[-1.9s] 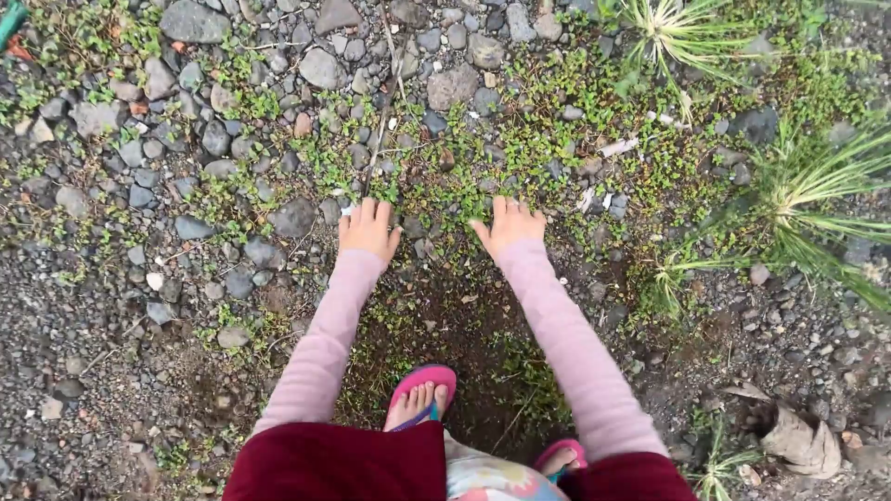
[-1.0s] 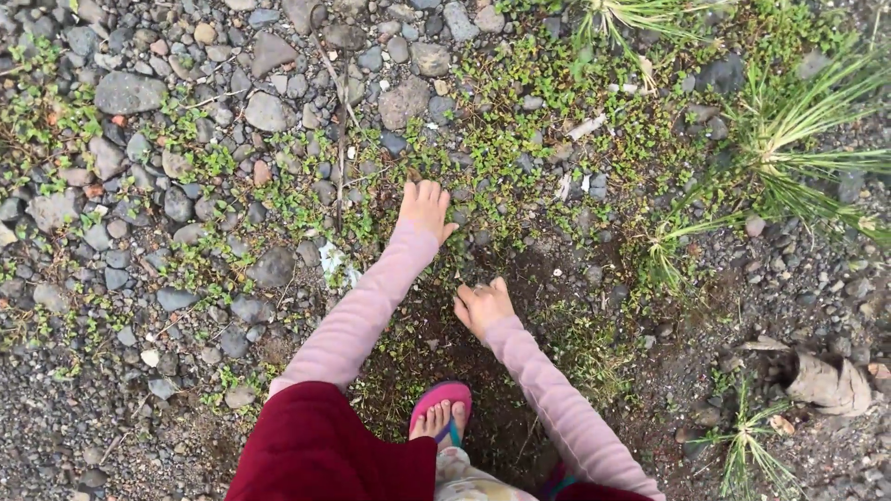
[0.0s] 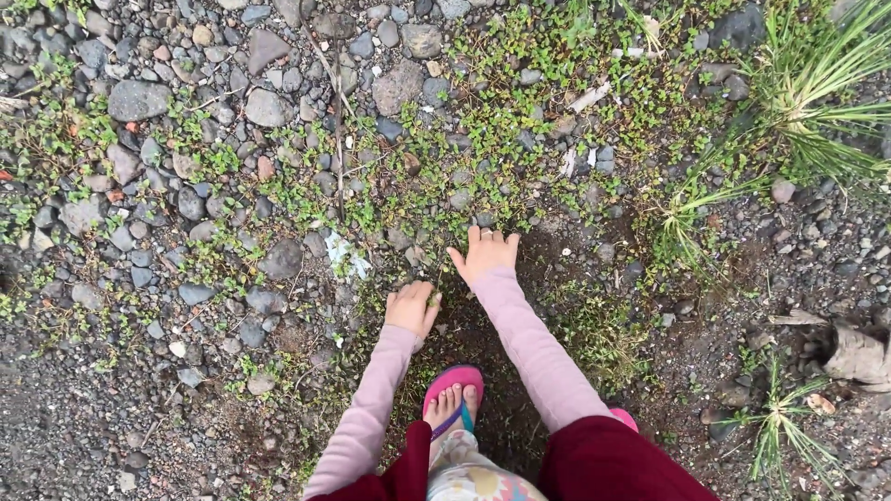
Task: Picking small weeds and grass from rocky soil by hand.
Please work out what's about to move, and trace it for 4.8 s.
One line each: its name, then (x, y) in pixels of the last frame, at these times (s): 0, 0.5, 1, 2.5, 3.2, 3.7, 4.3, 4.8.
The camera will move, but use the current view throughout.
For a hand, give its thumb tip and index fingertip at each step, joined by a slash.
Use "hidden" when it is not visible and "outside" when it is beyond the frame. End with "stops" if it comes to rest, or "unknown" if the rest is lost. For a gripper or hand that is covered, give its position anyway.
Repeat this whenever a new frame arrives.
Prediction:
left hand: (440, 298)/(434, 295) (438, 284)/(432, 279) (592, 354)/(590, 345) (478, 158)/(495, 142) (464, 250)/(455, 249) (467, 263)/(462, 265) (444, 242)/(439, 247) (449, 249)/(444, 253)
right hand: (450, 250)/(475, 240) (464, 260)/(471, 271) (600, 373)/(617, 377) (527, 184)/(529, 171) (463, 188)/(489, 178) (469, 186)/(497, 167) (450, 196)/(462, 197) (466, 254)/(472, 261)

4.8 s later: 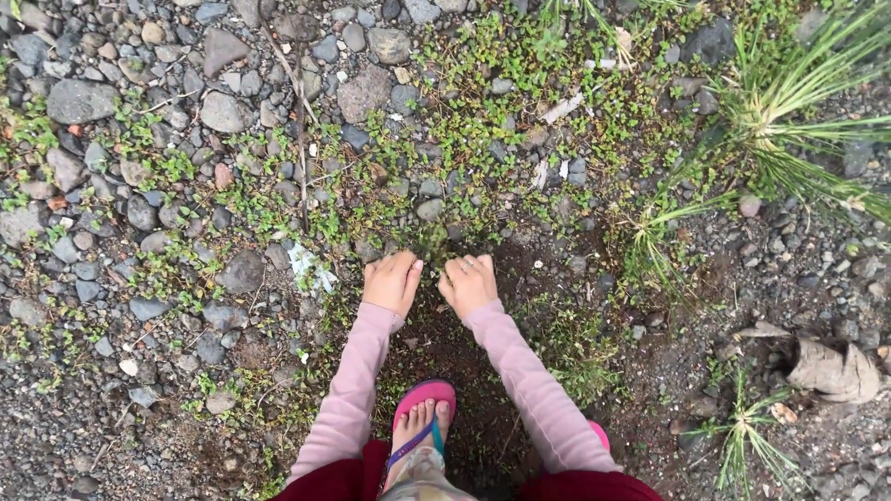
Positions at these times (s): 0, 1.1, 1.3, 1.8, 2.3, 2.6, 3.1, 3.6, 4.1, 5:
left hand: (421, 266)/(416, 269) (539, 338)/(534, 317) (466, 232)/(435, 208) (421, 231)/(418, 220) (403, 246)/(399, 240) (431, 312)/(425, 308) (420, 310)/(407, 302) (580, 384)/(577, 367) (546, 365)/(543, 353) (473, 248)/(465, 247)
right hand: (439, 271)/(446, 277) (584, 397)/(600, 387) (545, 341)/(555, 334) (460, 287)/(467, 279) (456, 246)/(466, 224) (437, 221)/(455, 207) (459, 250)/(459, 248) (603, 381)/(605, 387) (566, 369)/(577, 361) (494, 276)/(499, 264)

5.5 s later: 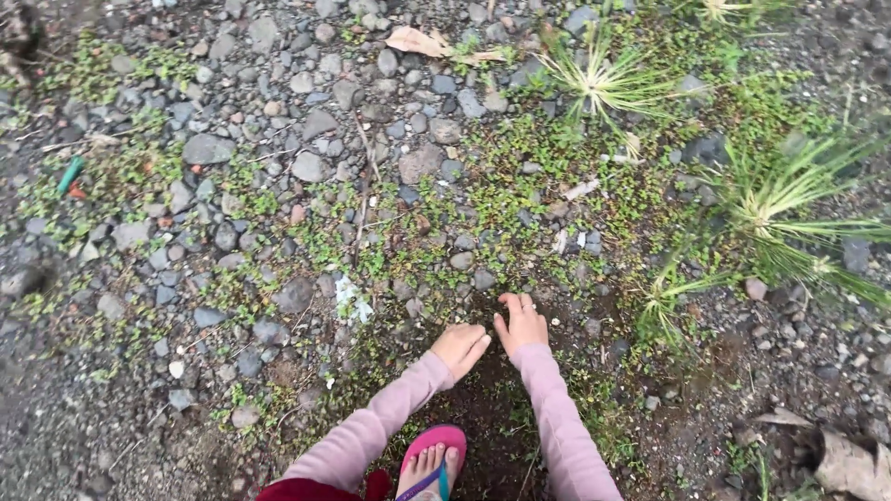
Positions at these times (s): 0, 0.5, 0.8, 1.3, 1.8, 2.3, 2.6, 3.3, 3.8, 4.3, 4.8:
left hand: (490, 339)/(480, 348) (464, 293)/(461, 300) (461, 297)/(456, 301) (464, 297)/(458, 301) (503, 266)/(489, 252) (514, 313)/(505, 318) (592, 388)/(600, 401) (575, 455)/(585, 436) (546, 396)/(550, 378) (547, 366)/(550, 366) (575, 407)/(574, 405)
right hand: (496, 316)/(500, 300) (493, 287)/(496, 275) (494, 283)/(501, 269) (505, 282)/(506, 278) (526, 333)/(528, 332) (558, 363)/(560, 360) (615, 442)/(620, 440) (625, 407)/(649, 389) (650, 428)/(649, 422) (603, 452)/(611, 442) (623, 473)/(636, 463)

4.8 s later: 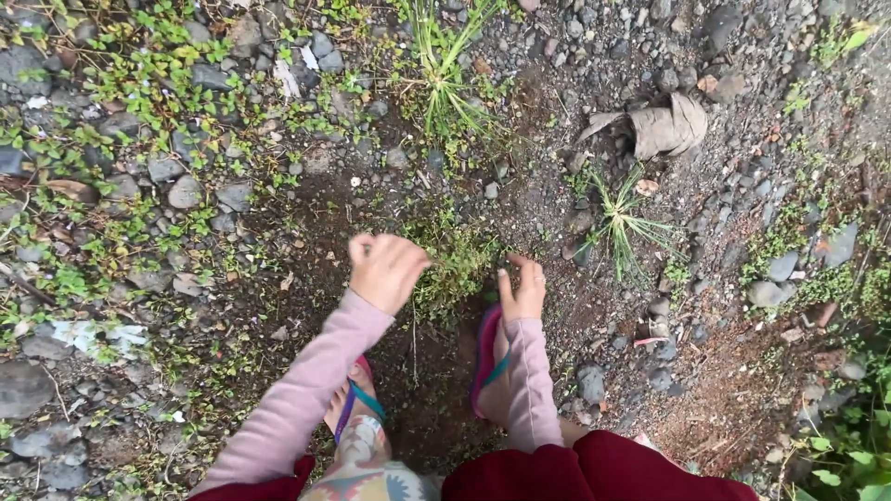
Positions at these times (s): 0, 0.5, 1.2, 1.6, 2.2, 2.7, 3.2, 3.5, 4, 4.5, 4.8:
pile of pulled weeds: (452, 267) (447, 261) (417, 257) (428, 241) (422, 246) (541, 304) (646, 489) outside outside stops
left hand: (425, 262)/(423, 260) (430, 288)/(428, 265) (387, 263)/(387, 250) (391, 231)/(392, 219) (418, 235)/(422, 227) (512, 279)/(517, 273) (659, 431)/(669, 431) outside (616, 493)/(621, 490) (572, 390)/(577, 374) (516, 367)/(516, 352)
right hand: (502, 271)/(508, 255) (451, 280)/(480, 243) (415, 292)/(414, 247) (431, 283)/(422, 247) (419, 264)/(411, 257) (576, 313)/(567, 307) outside/(676, 500) outside outside (571, 423)/(581, 408) (531, 401)/(538, 397)

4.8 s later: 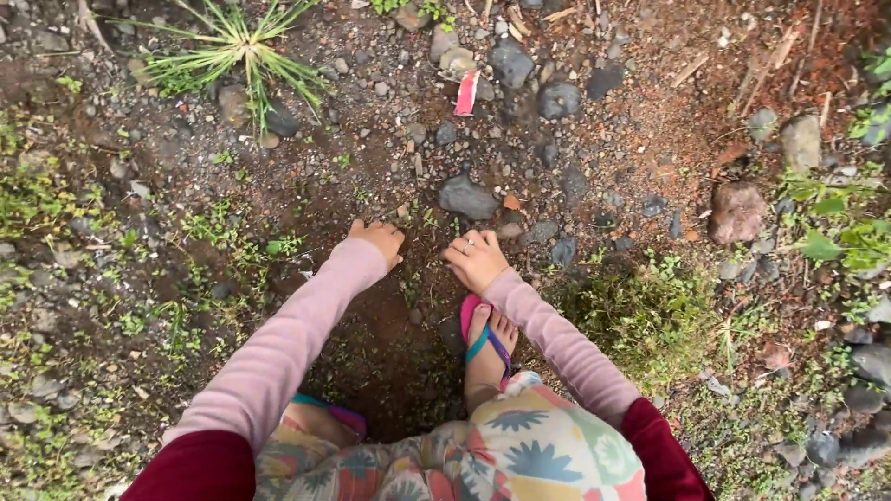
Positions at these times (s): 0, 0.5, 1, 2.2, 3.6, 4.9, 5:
handful of small weeds with roots: hidden hidden hidden (193, 320) (229, 326) (171, 345) (177, 338)
left hand: (399, 255)/(397, 239) (350, 241)/(342, 215) (204, 251)/(184, 236) (198, 325)/(196, 311) (207, 314)/(223, 305) (136, 347)/(169, 316) (136, 340)/(170, 310)
right hand: (448, 266)/(448, 257) (429, 263)/(429, 263) (401, 264)/(396, 252) (267, 261)/(262, 260) (270, 279)/(254, 269) (165, 377)/(148, 358) (180, 329)/(163, 313)

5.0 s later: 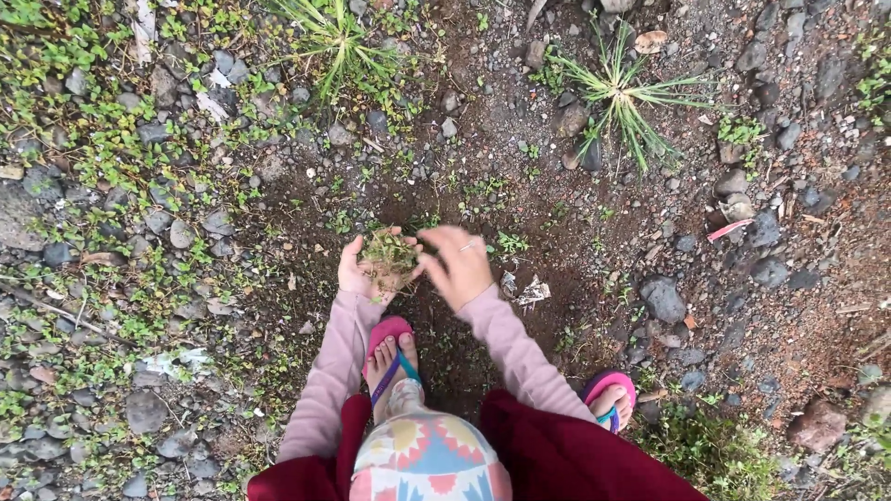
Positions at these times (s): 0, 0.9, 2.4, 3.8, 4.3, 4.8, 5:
handful of small weeds with roots: (388, 256) (416, 260) (418, 262) (435, 248) (443, 255) stops
left hand: (357, 236)/(397, 228) (393, 237)/(429, 233) (396, 235)/(434, 234) (415, 221)/(452, 225) (427, 228)/(463, 233) stops
right hand: (420, 256)/(419, 234) (502, 251)/(502, 249) (488, 197)/(484, 174) (500, 177)/(503, 177) (508, 256)/(519, 238) (519, 246)/(524, 246) (516, 240)/(524, 240)

